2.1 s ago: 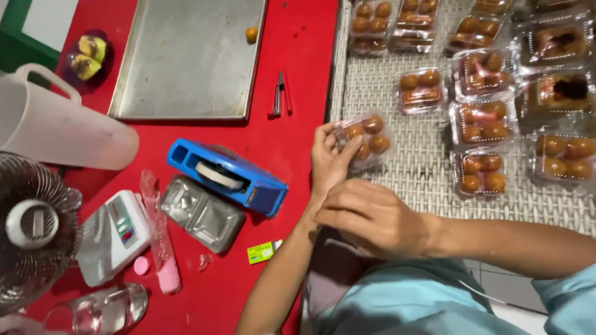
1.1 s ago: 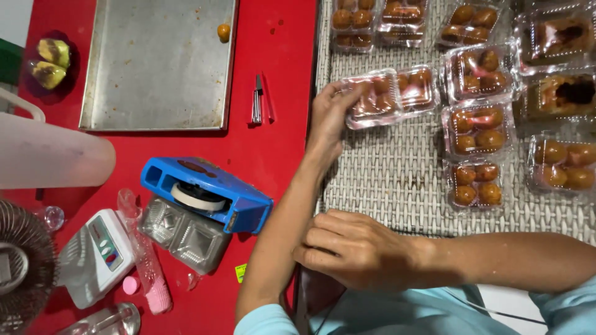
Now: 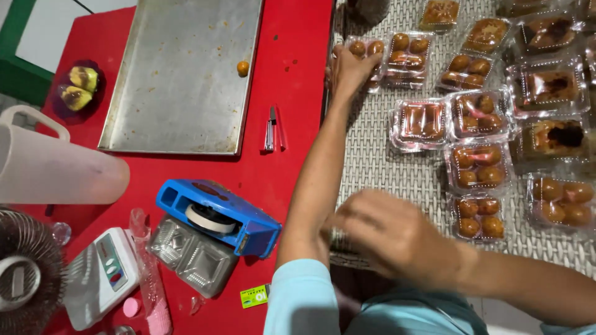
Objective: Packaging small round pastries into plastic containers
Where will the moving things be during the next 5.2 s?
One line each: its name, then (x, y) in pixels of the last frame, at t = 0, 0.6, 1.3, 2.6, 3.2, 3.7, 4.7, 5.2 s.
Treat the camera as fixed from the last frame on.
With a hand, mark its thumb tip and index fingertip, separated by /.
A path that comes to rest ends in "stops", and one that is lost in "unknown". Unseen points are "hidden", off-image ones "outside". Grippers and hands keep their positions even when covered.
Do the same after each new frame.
clear plastic box of round pastries: (364, 52) (362, 63) (354, 124) (331, 206) (295, 293) (244, 289) (237, 290) (234, 285)
clear plastic box of round pastries: (370, 78) (367, 82) (358, 143) (350, 167) stops
stack of two clear pastry boxes: (408, 59) (407, 55) (378, 66) hidden (326, 138) stops
left hand: (381, 55)/(351, 49) (369, 62)/(361, 72) (359, 126)/(344, 113) (331, 223)/(299, 185) (298, 303)/(288, 283) (251, 292)/(234, 264) (232, 287)/(231, 282) (229, 284)/(225, 270)
right hand: (350, 235)/(326, 223) (401, 44)/(419, 32) (374, 48)/(384, 39) (329, 196)/(314, 159) (278, 275)/(261, 261) (264, 247)/(259, 245) (236, 232)/(237, 234) (262, 243)/(263, 247)

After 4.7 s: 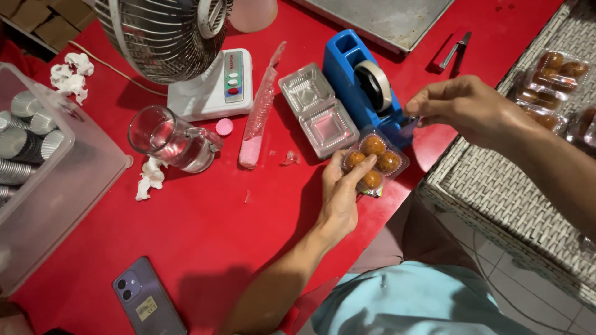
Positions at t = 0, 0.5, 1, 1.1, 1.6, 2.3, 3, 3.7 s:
clear plastic box of round pastries: (372, 163) (368, 159) (370, 158) (405, 181) (457, 275) (465, 283) (464, 282) (471, 300)
left hand: (372, 157)/(362, 156) (366, 155)/(360, 143) (367, 155)/(358, 135) (404, 182)/(398, 168) (460, 280)/(468, 245) (462, 289)/(467, 251) (461, 280)/(457, 252) (472, 301)/(468, 267)
right hand: (413, 109)/(407, 114) (417, 138)/(413, 143) (426, 149)/(419, 150) (421, 172)/(407, 162) (297, 157)/(294, 162) (288, 154)/(277, 151) (269, 168)/(269, 167) (261, 171)/(262, 171)

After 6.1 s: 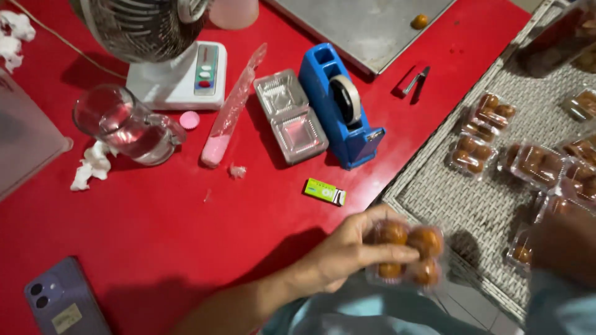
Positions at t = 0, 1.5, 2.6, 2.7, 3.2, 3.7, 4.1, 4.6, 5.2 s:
clear plastic box of round pastries: (407, 254) (364, 198) (373, 200) (374, 199) (376, 196) stops
strip of clear tape: hidden (404, 196) (396, 186) (395, 183) (397, 186) (397, 189) (397, 189) (403, 197) (404, 202)
left hand: (412, 256)/(408, 232) (367, 195)/(355, 179) (378, 197)/(365, 178) (379, 196)/(366, 178) (381, 194)/(368, 176) (383, 194)/(369, 175) stops
right hand: (572, 223)/(553, 212) (421, 201)/(413, 199) (418, 207)/(408, 192) (416, 206)/(406, 191) (413, 205)/(404, 189) (413, 205)/(402, 190) (412, 206)/(401, 192) (411, 208)/(412, 203) (413, 207)/(406, 214)

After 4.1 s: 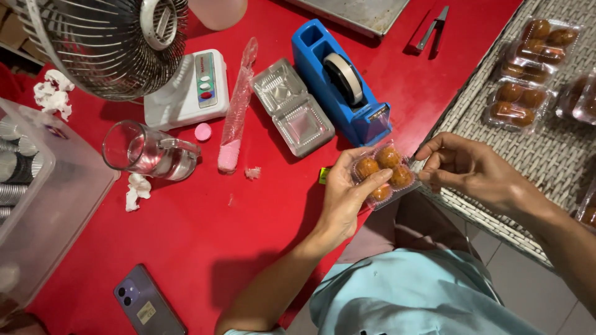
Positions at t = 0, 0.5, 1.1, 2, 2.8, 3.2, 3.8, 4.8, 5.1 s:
clear plastic box of round pastries: (384, 173) (384, 173) (386, 172) (387, 169) (388, 171) (386, 170) (393, 188) stops
strip of clear tape: (412, 160) (418, 168) (419, 174) (408, 156) hidden hidden hidden hidden hidden
strip of clear tape: hidden hidden hidden hidden hidden hidden (445, 133) (404, 155) (402, 154)
left hand: (389, 171)/(376, 151) (389, 171)/(376, 148) (392, 172)/(377, 150) (394, 172)/(379, 149) (392, 173)/(378, 148) (391, 173)/(377, 148) (387, 191)/(379, 159) (386, 178)/(392, 155) (387, 177)/(395, 154)
right hand: (431, 176)/(417, 162) (428, 179)/(428, 173) (429, 179)/(424, 187) (413, 151)/(409, 154) (386, 91)/(387, 99) (360, 97)/(365, 103) (476, 146)/(457, 136) (416, 160)/(408, 158) (414, 161)/(412, 160)

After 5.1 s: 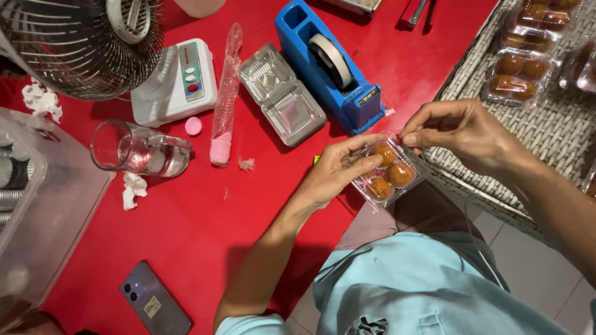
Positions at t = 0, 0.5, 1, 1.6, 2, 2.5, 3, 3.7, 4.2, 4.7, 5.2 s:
clear plastic box of round pastries: (386, 171) (391, 168) (392, 168) (394, 169) (395, 167) (401, 169) (399, 166) (398, 170) (398, 170) (397, 166) (392, 167)
strip of clear tape: (396, 136) (398, 136) (402, 136) (413, 136) (411, 131) (422, 151) (420, 149) (414, 143) (406, 139) hidden hidden
left hand: (380, 160)/(389, 136) (388, 158)/(394, 133) (397, 146)/(403, 134) (410, 138)/(408, 141) (405, 134)/(406, 133) (405, 137)/(410, 140) (400, 133)/(401, 137) (406, 137)/(403, 145) (399, 145)/(400, 139) (401, 170)/(386, 141) (394, 171)/(377, 142)
right hand: (408, 143)/(406, 141) (412, 143)/(408, 139) (416, 145)/(412, 135) (419, 148)/(416, 123) (430, 137)/(419, 132) (431, 164)/(435, 160) (437, 161)/(434, 158) (420, 147)/(422, 145) (413, 138)/(414, 140) (420, 132)/(418, 138) (394, 84)/(384, 104)

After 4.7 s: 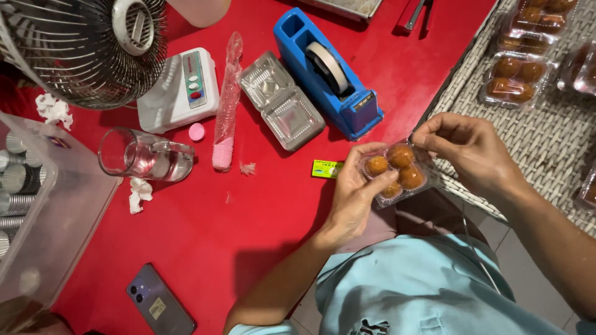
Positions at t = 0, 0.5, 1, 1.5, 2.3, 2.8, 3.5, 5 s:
clear plastic box of round pastries: (393, 171) (388, 172) (383, 191) (376, 181) (376, 176) (380, 180) (387, 178) (394, 172)
strip of clear tape: hidden (386, 110) (416, 148) (405, 154) (392, 147) (393, 139) (393, 136) (415, 158)
left hand: (396, 175)/(381, 146) (390, 176)/(373, 147) (381, 194)/(377, 164) (374, 170)/(380, 143) (383, 162)/(392, 140) (391, 165)/(397, 149) (396, 153)/(403, 148) (396, 137)/(399, 144)
right hand: (415, 137)/(413, 144) (388, 90)/(380, 110) (428, 125)/(410, 127) (430, 164)/(410, 147) (415, 170)/(390, 141) (409, 168)/(394, 147) (412, 163)/(401, 143) (428, 170)/(430, 163)

